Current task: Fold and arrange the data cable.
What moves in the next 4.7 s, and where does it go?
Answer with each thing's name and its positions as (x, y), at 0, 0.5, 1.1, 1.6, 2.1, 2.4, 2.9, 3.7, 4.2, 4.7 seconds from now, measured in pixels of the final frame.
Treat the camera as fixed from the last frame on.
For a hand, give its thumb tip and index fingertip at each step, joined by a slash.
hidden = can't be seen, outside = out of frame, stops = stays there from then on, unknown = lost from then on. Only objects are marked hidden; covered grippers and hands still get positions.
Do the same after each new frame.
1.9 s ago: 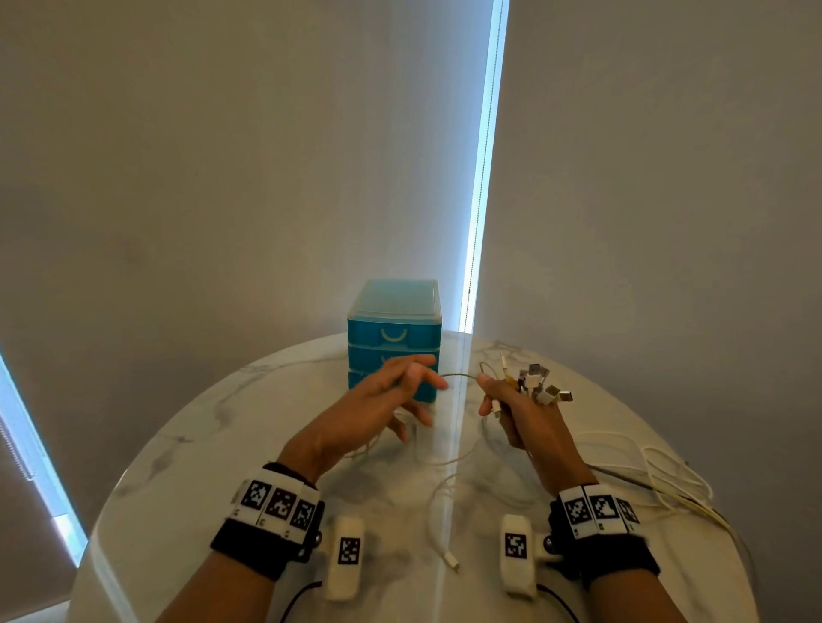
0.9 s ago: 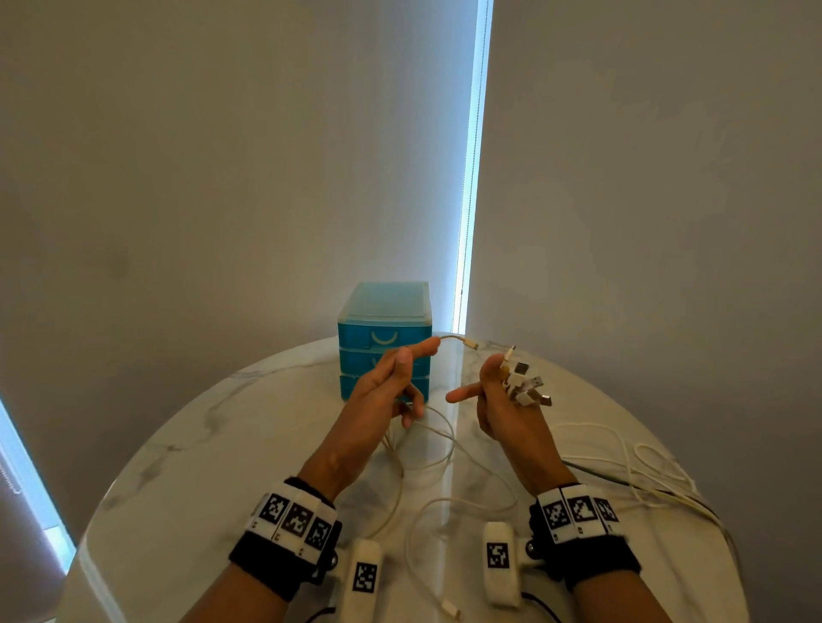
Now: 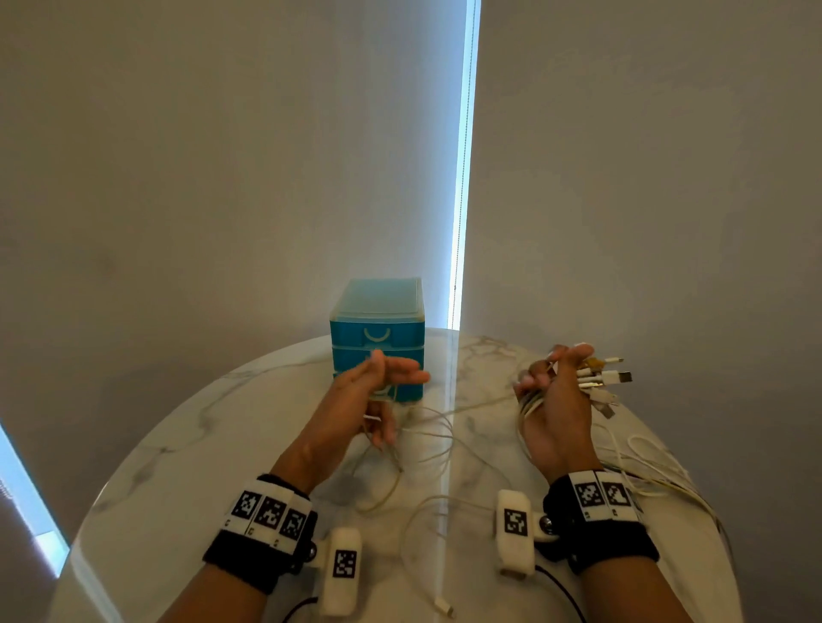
bundle of data cables: (584, 382) (524, 370) (577, 372) (480, 393) (479, 404) (529, 368) (579, 367) (565, 368) (583, 372) (529, 382)
beige cable with black plug: (430, 426) (413, 428) (386, 429) (414, 448) (387, 412) (434, 388) (568, 303) (499, 381) hidden hidden
left hand: (376, 350)/(414, 369) (322, 323)/(339, 336) (243, 271)/(270, 277) (414, 283)/(417, 255) (255, 59)/(251, 13) (339, 139)/(362, 109) (579, 231)/(611, 233) (544, 342)/(539, 339) (685, 264)/(695, 244) (428, 424)/(424, 417)
right hand: (586, 341)/(551, 359) (468, 354)/(476, 388) (547, 337)/(544, 357) (423, 411)/(429, 408) (440, 394)/(427, 435) (486, 344)/(477, 372) (577, 340)/(558, 351) (546, 361)/(542, 368) (566, 351)/(553, 364) (523, 368)/(526, 364)

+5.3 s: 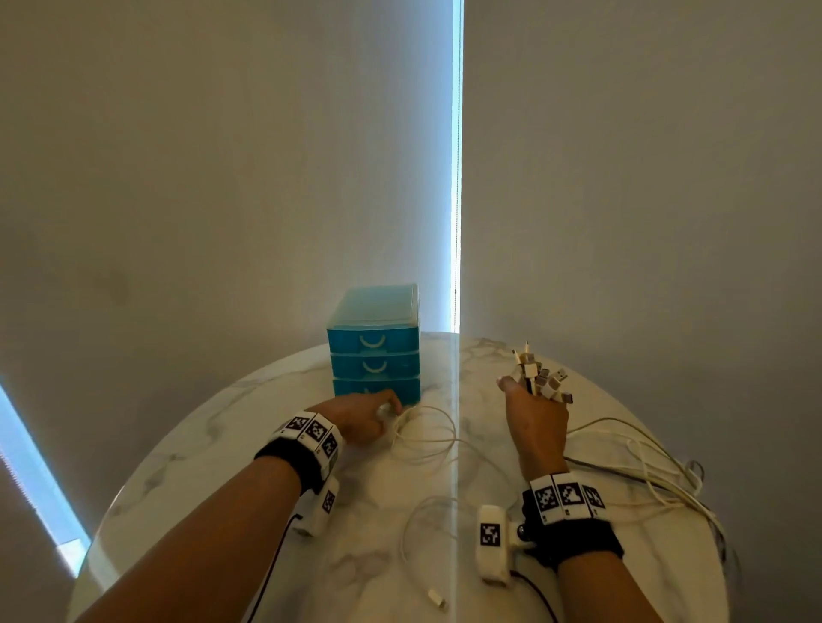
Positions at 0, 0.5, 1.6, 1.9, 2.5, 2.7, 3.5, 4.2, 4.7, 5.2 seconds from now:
bundle of data cables: (539, 382) (502, 383) (462, 392) (446, 403) (593, 376) (609, 349) (684, 373) (433, 372) (409, 410) (408, 409)
thin white cable: (437, 439) (438, 382) (407, 446) (407, 456) (464, 487) (482, 471) (628, 287) hidden hidden hidden
left hand: (387, 424)/(396, 413) (397, 375)/(389, 374) (404, 377)/(409, 366) (409, 382)/(414, 373) (460, 476)/(463, 450) (487, 494)/(492, 468) (727, 201)/(697, 202) (457, 385)/(437, 316) (402, 363)/(416, 369) (397, 364)/(413, 376)
right hand: (507, 380)/(505, 393) (456, 361)/(457, 385) (415, 384)/(418, 394) (407, 405)/(406, 413) (579, 322)/(564, 373) (574, 304)/(585, 354) (606, 310)/(603, 322) (414, 405)/(423, 395) (404, 427)/(410, 425) (405, 419)/(400, 428)

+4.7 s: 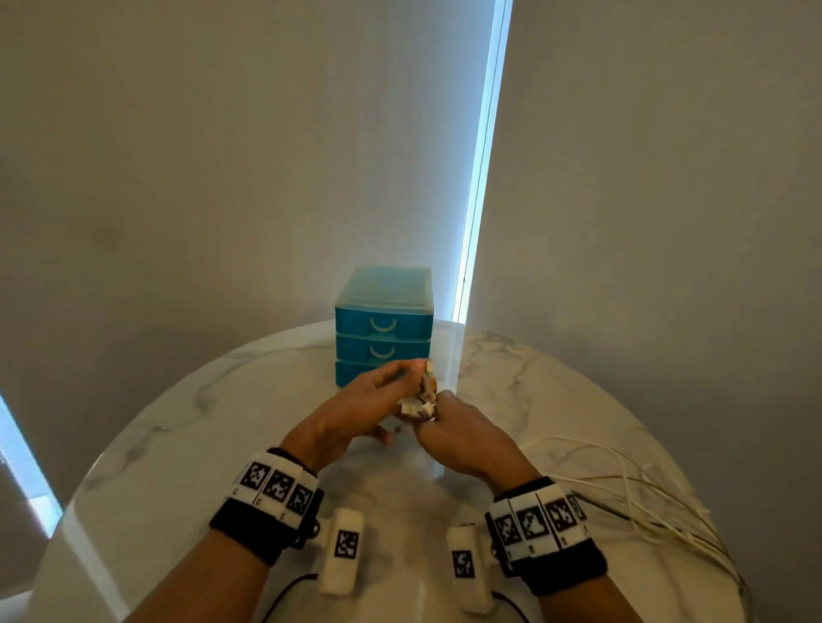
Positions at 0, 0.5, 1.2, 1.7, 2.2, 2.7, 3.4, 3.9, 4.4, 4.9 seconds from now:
bundle of data cables: (421, 403) (421, 402) (423, 411) (419, 417) (419, 414) (416, 416) (433, 404) (430, 408) (577, 482) (594, 484)
left hand: (421, 353)/(432, 361) (416, 354)/(429, 368) (411, 389)/(423, 388) (416, 391)/(420, 396) (415, 388)/(414, 387) (418, 363)/(418, 377) (438, 408)/(436, 389) (428, 385)/(422, 376) (452, 354)/(438, 388) (450, 336)/(445, 379)
right hand: (414, 421)/(419, 419) (416, 413)/(408, 421) (422, 422)/(418, 432) (414, 420)/(413, 421) (419, 424)/(420, 432) (425, 424)/(425, 434) (418, 411)/(421, 411) (424, 415)/(433, 430) (420, 419)/(424, 417) (424, 401)/(444, 386)

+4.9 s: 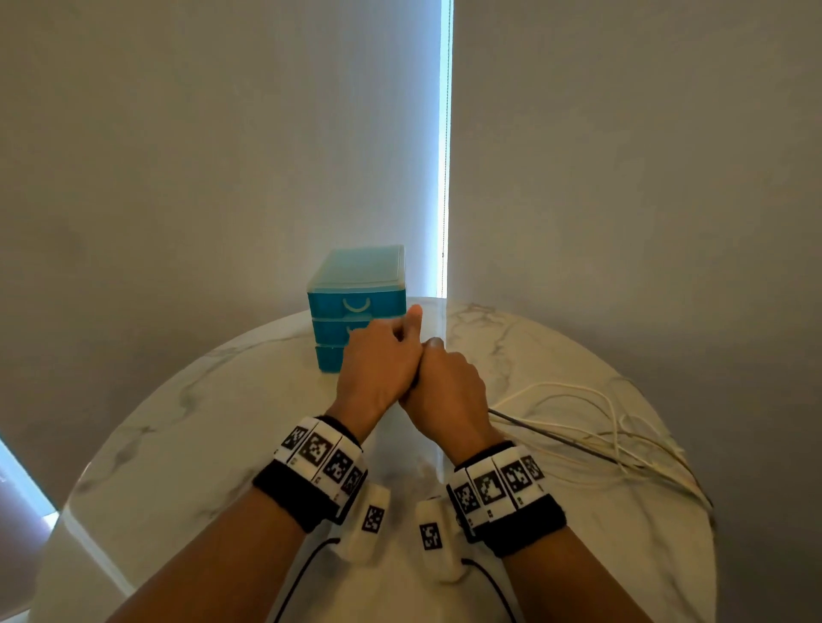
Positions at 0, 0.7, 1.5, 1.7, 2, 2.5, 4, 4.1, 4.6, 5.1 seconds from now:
bundle of data cables: (565, 432) (574, 435) (516, 397) (526, 404) (368, 333) (374, 331) (465, 322) (461, 304) (440, 312) (444, 316)
left hand: (416, 306)/(417, 349) (445, 309)/(425, 351) (401, 284)/(392, 311) (380, 278)/(377, 303) (363, 281)/(356, 305) (312, 297)/(311, 323) (386, 244)/(355, 283) (381, 222)/(348, 264) (323, 188)/(286, 230) (281, 229)/(246, 267)
right hand: (399, 372)/(418, 356) (403, 365)/(413, 388) (403, 303)/(378, 379) (392, 331)/(413, 327) (344, 334)/(363, 360) (419, 337)/(440, 349) (481, 276)/(482, 290) (489, 237)/(490, 251) (473, 240)/(461, 256) (494, 220)/(499, 229)

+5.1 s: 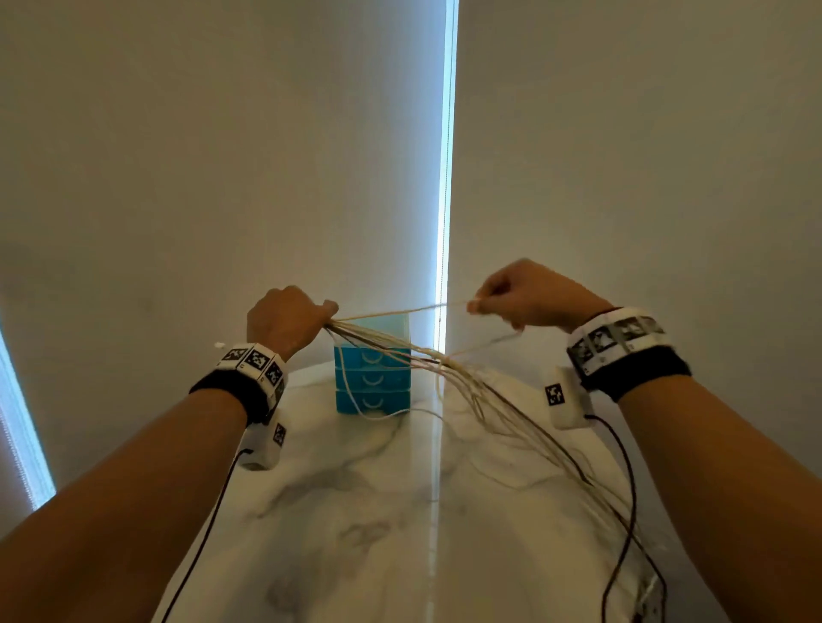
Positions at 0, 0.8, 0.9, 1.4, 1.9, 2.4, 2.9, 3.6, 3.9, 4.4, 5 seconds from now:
bundle of data cables: (443, 365) (437, 349) (436, 363) (429, 369) (423, 366) (428, 381) (425, 413) (428, 446) (413, 425) (388, 329) (482, 320)
left hand: (332, 301)/(306, 327) (300, 312)/(279, 341) (306, 310)/(285, 339) (292, 315)/(272, 346) (269, 321)/(247, 349) (267, 332)/(246, 361) (254, 341)/(230, 366) (286, 312)/(256, 342) (329, 297)/(307, 322) (312, 277)/(291, 305) (362, 264)/(343, 293)
right hand: (476, 303)/(480, 308) (493, 252)/(509, 292) (494, 265)/(461, 330) (457, 213)/(450, 245) (514, 230)/(514, 184) (547, 223)/(479, 268) (592, 284)/(591, 217) (625, 451)/(638, 445) (450, 333)/(462, 335) (364, 346)/(392, 366) (569, 352)/(606, 367)

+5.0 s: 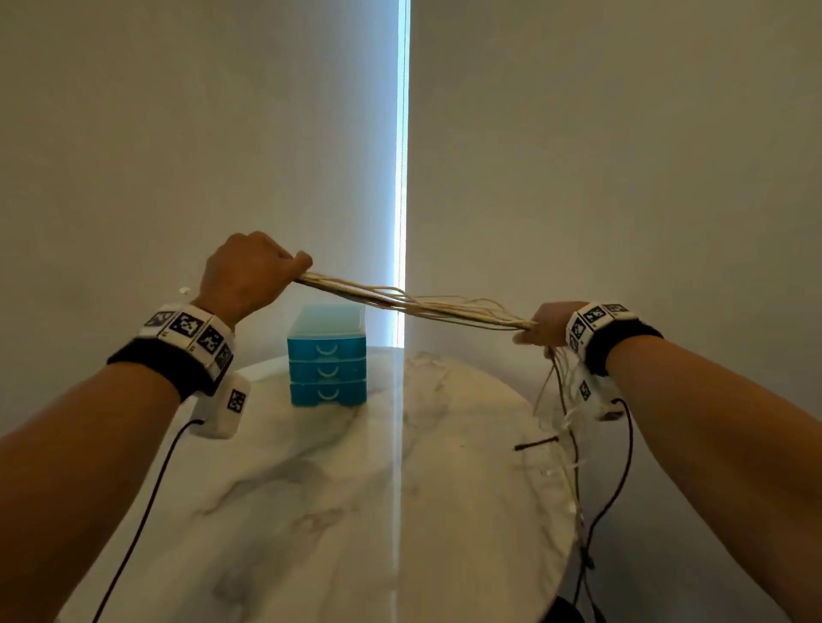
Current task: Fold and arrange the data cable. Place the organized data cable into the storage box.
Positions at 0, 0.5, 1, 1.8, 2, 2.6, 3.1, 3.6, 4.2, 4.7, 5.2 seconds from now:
bundle of data cables: (430, 308) (422, 356) (408, 384) (360, 360) (395, 362) (419, 408) (435, 394) (445, 396) (448, 396) (452, 404) (463, 407)
left hand: (308, 254)/(291, 282) (306, 283)/(293, 306) (279, 295)/(267, 320) (257, 308)/(234, 338) (301, 336)/(281, 364) (327, 344)/(320, 382) (369, 397)/(357, 427) (360, 381)/(360, 411) (363, 414)/(365, 429) (372, 411)/(372, 419) (342, 380)/(378, 402)
right hand: (512, 337)/(545, 351) (514, 390)/(530, 392) (518, 422)/(510, 376) (399, 374)/(429, 397) (450, 389)/(471, 375) (348, 347)/(314, 392) (397, 361)/(380, 371) (381, 349)/(350, 360) (394, 365)/(348, 365) (400, 368)/(363, 357) (417, 359)/(398, 376)

